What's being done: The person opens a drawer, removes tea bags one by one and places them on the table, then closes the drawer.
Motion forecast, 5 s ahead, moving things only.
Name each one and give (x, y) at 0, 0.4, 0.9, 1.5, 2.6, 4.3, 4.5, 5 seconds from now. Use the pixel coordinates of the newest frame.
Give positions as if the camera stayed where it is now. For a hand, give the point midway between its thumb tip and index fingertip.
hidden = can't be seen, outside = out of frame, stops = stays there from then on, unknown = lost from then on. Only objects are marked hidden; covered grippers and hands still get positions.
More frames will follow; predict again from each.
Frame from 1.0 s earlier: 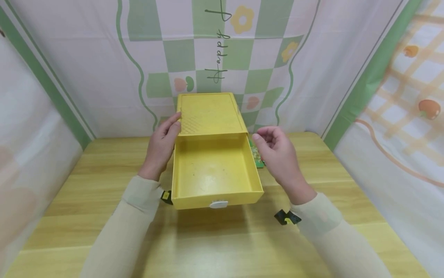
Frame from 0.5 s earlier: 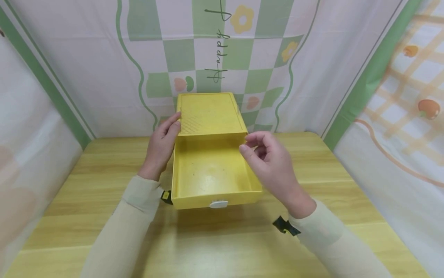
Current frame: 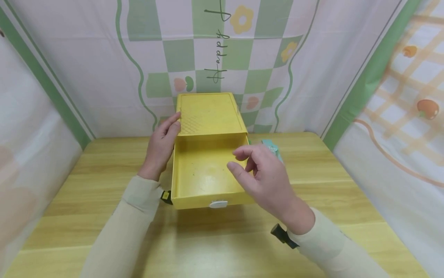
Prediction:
yellow plastic drawer with white handle: (216, 175) (216, 175) (216, 175) (215, 174) (215, 174) (213, 161) (213, 159) (212, 156)
right hand: (241, 163) (231, 178) (225, 195) (224, 204) (224, 202) (221, 177) (221, 173) (220, 168)

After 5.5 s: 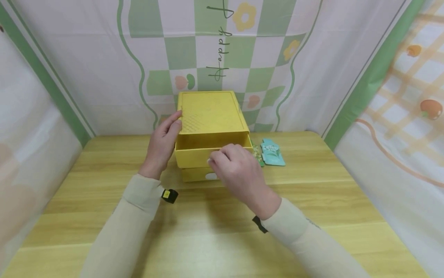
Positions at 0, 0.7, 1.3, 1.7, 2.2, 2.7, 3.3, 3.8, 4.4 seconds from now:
yellow plastic drawer with white handle: (213, 151) (212, 147) (212, 143) stops
right hand: (222, 158) (222, 148) (220, 144) (220, 143) (219, 143) (219, 143) (220, 144) (218, 155) (218, 159)

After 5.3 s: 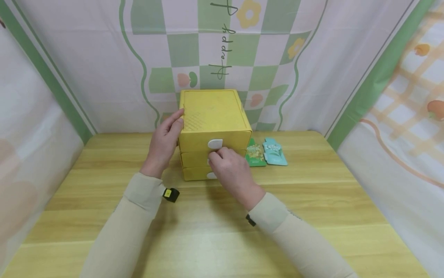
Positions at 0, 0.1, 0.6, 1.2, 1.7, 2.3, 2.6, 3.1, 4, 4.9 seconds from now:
yellow plastic drawer with white handle: (210, 160) (210, 161) (211, 164) (213, 166) (214, 168) (214, 172) (215, 174) (217, 177) (217, 183) (217, 187)
right hand: (221, 159) (221, 159) (222, 165) (222, 173) (222, 177) (223, 183) (224, 187) (226, 193) (228, 204) (228, 215)

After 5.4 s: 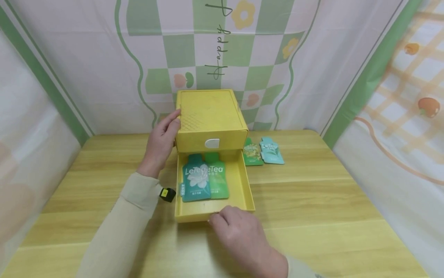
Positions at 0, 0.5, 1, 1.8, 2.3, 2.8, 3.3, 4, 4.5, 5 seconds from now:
right hand: (224, 219) (222, 221) (220, 221) (216, 184) (213, 179) (212, 181) (213, 178) (209, 181) (209, 180) (213, 178)

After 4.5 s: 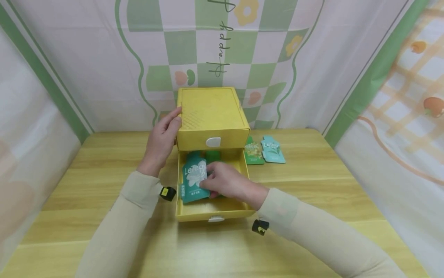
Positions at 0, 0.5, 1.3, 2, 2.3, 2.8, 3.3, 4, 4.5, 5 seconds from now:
teal tea bag with white flower: (196, 178) (198, 178) (205, 182) (219, 175) (230, 167) (257, 153) (271, 151) (265, 166) (262, 179) (261, 186)
right hand: (210, 179) (214, 178) (222, 183) (238, 180) (250, 174) (275, 164) (287, 161) (281, 174) (276, 184) (276, 190)

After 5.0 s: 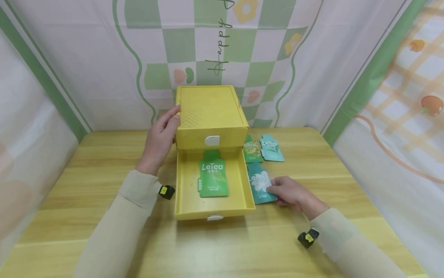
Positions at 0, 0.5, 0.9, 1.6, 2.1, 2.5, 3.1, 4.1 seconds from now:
right hand: (275, 188) (278, 188) (279, 188) (279, 187) (277, 185) (277, 184) (274, 168) (232, 175)

